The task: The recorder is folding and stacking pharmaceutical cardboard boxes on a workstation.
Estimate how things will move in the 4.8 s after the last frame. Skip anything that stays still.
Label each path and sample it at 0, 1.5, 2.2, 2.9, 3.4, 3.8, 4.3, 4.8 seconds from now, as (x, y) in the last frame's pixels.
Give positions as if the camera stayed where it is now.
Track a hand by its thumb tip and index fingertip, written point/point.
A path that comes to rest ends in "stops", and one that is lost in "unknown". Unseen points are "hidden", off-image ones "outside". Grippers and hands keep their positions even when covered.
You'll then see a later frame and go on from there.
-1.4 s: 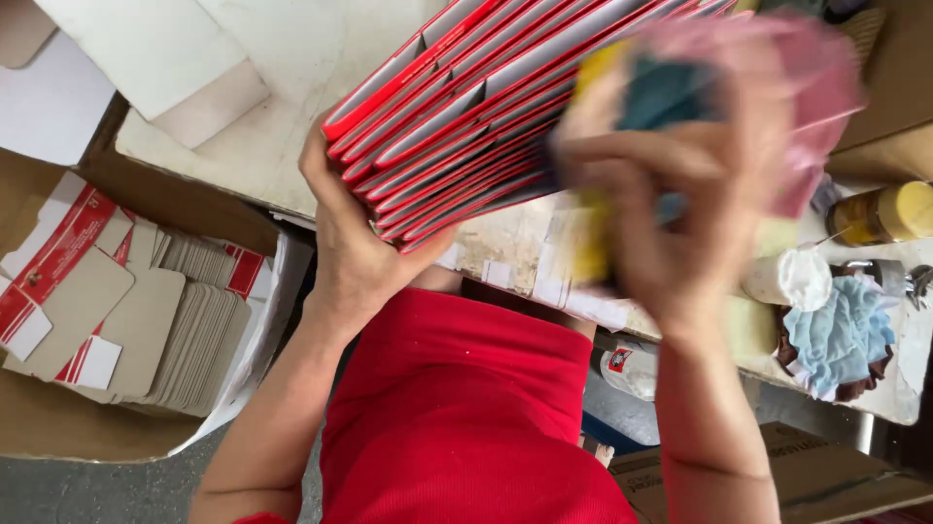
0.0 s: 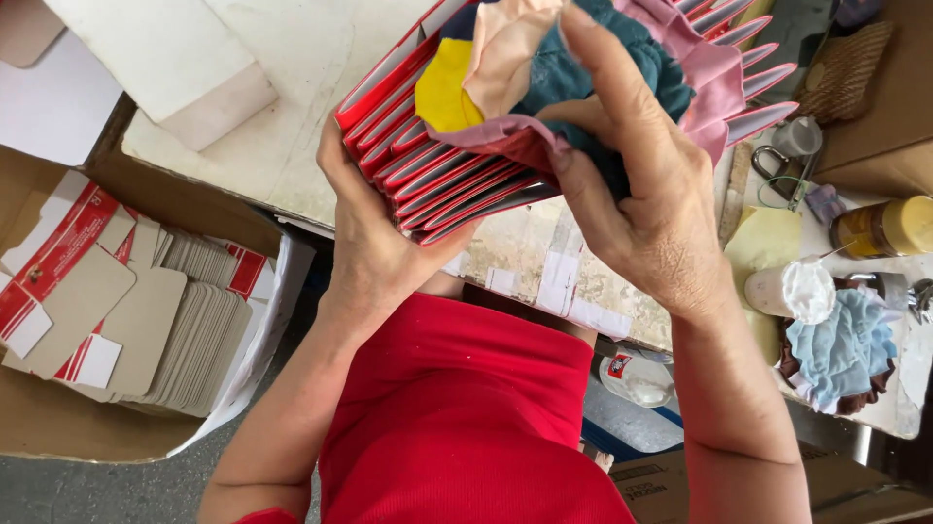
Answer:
stack of red folded cartons: (503, 131) (494, 133) (510, 225) (516, 247) (498, 223) (493, 177) (520, 155) (589, 121)
multicolored cloth bundle: (569, 87) (730, 123) (779, 105) (686, 63) (765, 122) (768, 157) stops
left hand: (487, 212)/(342, 115) (427, 213)/(333, 129) (383, 266)/(315, 201) (388, 275)/(330, 208) (375, 269)/(311, 198) (383, 232)/(309, 141) (438, 217)/(349, 55) (472, 214)/(365, 105)
right hand: (563, 143)/(588, 38) (692, 110)/(719, 38) (832, 118)/outside (715, 103)/(711, 13) (782, 103)/(847, 10) (558, 259)/(562, 53) (593, 239)/(644, 38) (609, 217)/(725, 1)

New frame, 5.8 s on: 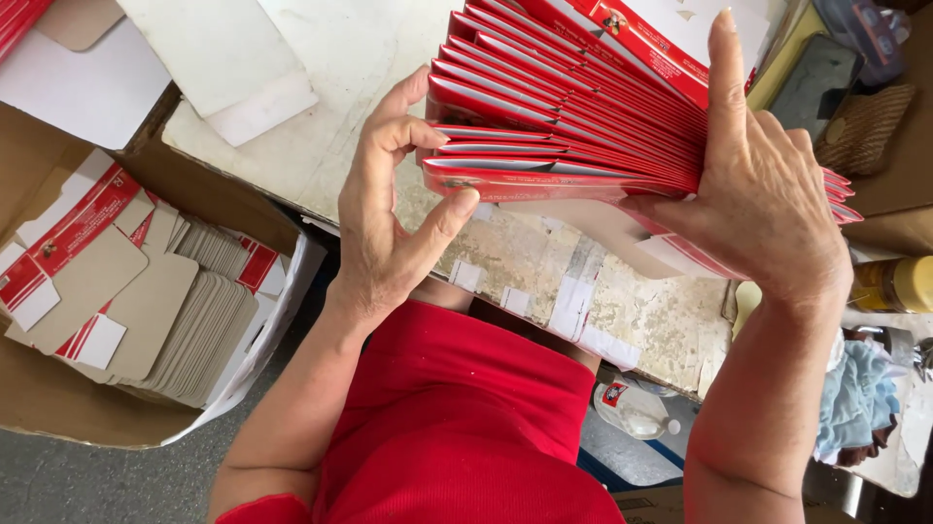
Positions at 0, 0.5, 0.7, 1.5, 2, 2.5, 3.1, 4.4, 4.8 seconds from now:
stack of red folded cartons: (612, 131) (616, 131) (615, 130) (613, 140) (622, 152) (600, 127) (577, 197) (597, 193) (594, 225)
multicolored cloth bundle: (785, 183) (785, 183) (785, 183) (785, 183) (785, 183) (785, 183) hidden hidden (543, 76)
single red and white carton: hidden hidden hidden hidden (584, 68) (546, 11) stops
left hand: (472, 194)/(438, 142) (458, 155)/(434, 84) (461, 134)/(430, 86) (481, 143)/(473, 84) (504, 235)/(487, 83) (491, 133)/(486, 68) (446, 210)/(410, 91) (486, 259)/(427, 125) (494, 272)/(443, 137)

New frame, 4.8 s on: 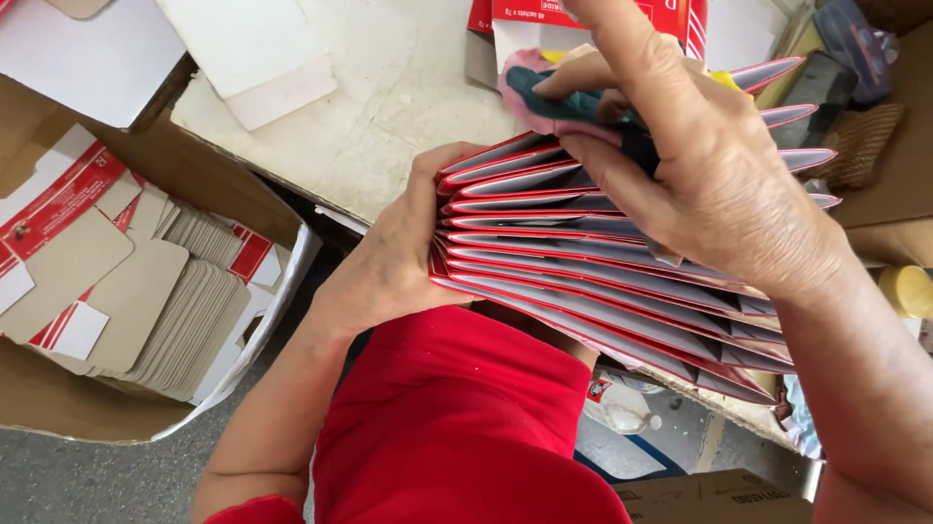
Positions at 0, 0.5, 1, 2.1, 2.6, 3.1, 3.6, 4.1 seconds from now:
stack of red folded cartons: (620, 247) (617, 253) (613, 254) (613, 256) (466, 186) (523, 183) (546, 175) (205, 278)
multicolored cloth bundle: (605, 102) (606, 93) (590, 109) hidden (697, 284) stops
left hand: (511, 285)/(476, 148) (502, 288)/(474, 149) (504, 292)/(475, 146) (503, 277)/(487, 195) (384, 242)/(288, 174) (444, 249)/(372, 110) (418, 219)/(369, 135) outside
right hand: (587, 144)/outside (570, 186)/(475, 112) (612, 144)/(573, 44) unknown

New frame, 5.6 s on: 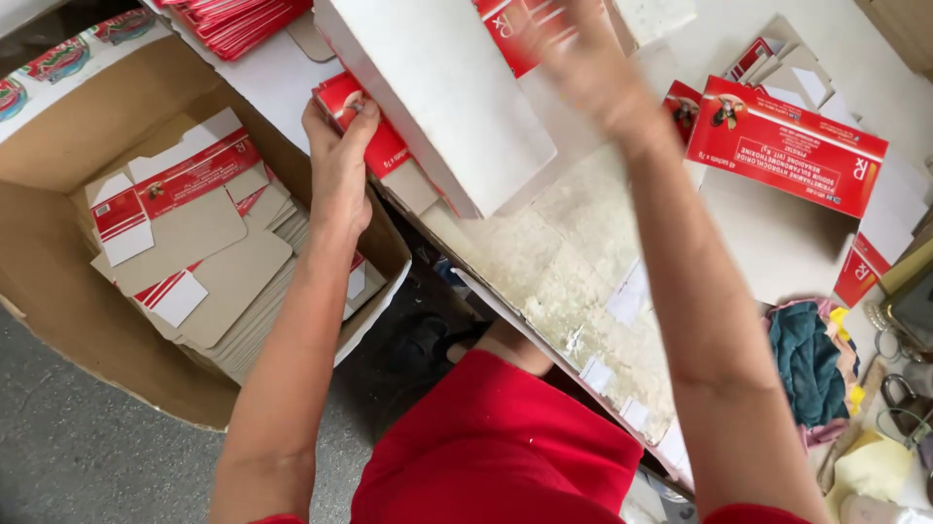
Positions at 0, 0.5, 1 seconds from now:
white rectangular block: (656, 17) (623, 21) (621, 61)
left hand: (371, 103)/(332, 90) (345, 123)/(323, 104) (358, 107)/(337, 97)
right hand: (513, 33)/outside (604, 11)/outside (609, 56)/outside

